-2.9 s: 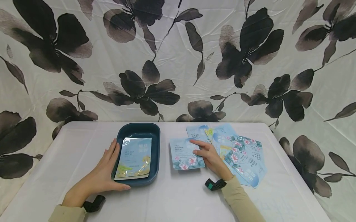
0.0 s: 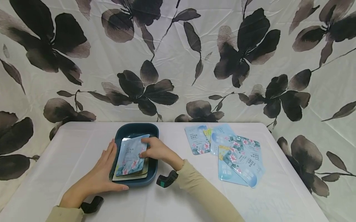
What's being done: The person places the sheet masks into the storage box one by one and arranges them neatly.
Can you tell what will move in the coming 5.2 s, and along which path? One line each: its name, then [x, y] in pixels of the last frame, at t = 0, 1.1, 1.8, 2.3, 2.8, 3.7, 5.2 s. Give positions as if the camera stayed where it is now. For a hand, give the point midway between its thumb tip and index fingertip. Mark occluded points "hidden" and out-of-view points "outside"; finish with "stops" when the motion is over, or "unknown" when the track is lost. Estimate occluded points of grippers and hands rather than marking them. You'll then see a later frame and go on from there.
right hand: [136, 147] [133, 154] [131, 157] [131, 161] [137, 161] [193, 145] [235, 155]

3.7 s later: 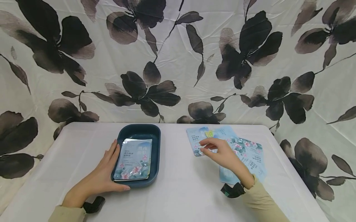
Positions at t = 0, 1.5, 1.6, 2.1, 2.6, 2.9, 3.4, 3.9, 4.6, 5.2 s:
blue sheet mask with pink flowers: [249, 166] [245, 168] [245, 168] [245, 168] [245, 170] [242, 169] [233, 166] [224, 166] [204, 163] [191, 158]
right hand: [195, 146] [237, 157] [237, 157] [237, 157] [237, 157] [235, 155] [229, 154] [221, 154] [204, 154] [192, 150]

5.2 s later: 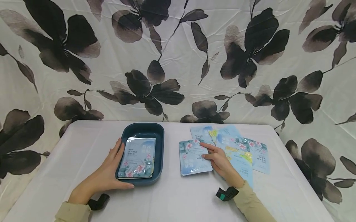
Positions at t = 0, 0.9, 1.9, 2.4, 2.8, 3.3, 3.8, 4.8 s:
blue sheet mask with pink flowers: [195, 157] [180, 148] [152, 150] [140, 157] stops
right hand: [196, 149] [181, 141] [155, 141] [145, 147] [141, 148] [142, 145] [138, 146] [130, 164]

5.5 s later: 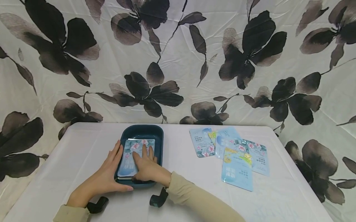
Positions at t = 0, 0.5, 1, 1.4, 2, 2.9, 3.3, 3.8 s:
right hand: [128, 164] [129, 160] [151, 148] [178, 139] [229, 140] [238, 159] [235, 162] [234, 165]

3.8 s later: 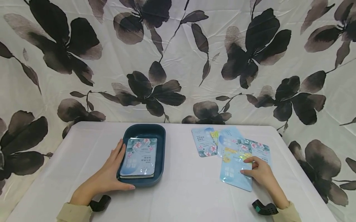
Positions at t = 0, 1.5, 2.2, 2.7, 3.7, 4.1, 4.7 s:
blue sheet mask with yellow flowers: [236, 168] [222, 167] [199, 165] [190, 159] [161, 149] [150, 151] [138, 153]
right hand: [237, 165] [222, 161] [200, 159] [193, 152] [166, 143] [153, 142] [142, 143]

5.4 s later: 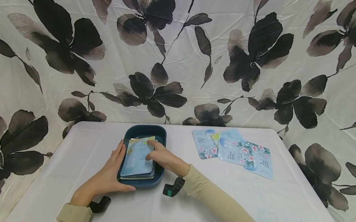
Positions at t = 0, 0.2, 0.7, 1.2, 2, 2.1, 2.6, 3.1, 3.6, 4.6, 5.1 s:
blue sheet mask with pink flowers: [235, 152] [235, 152] [235, 152] [235, 152] [235, 152] [235, 152] [235, 152] [235, 152] [235, 154] [231, 161] [228, 168]
right hand: [142, 149] [142, 148] [147, 141] [166, 135] [216, 130] [221, 130] [228, 134] [221, 144] [220, 144] [218, 148] [216, 154]

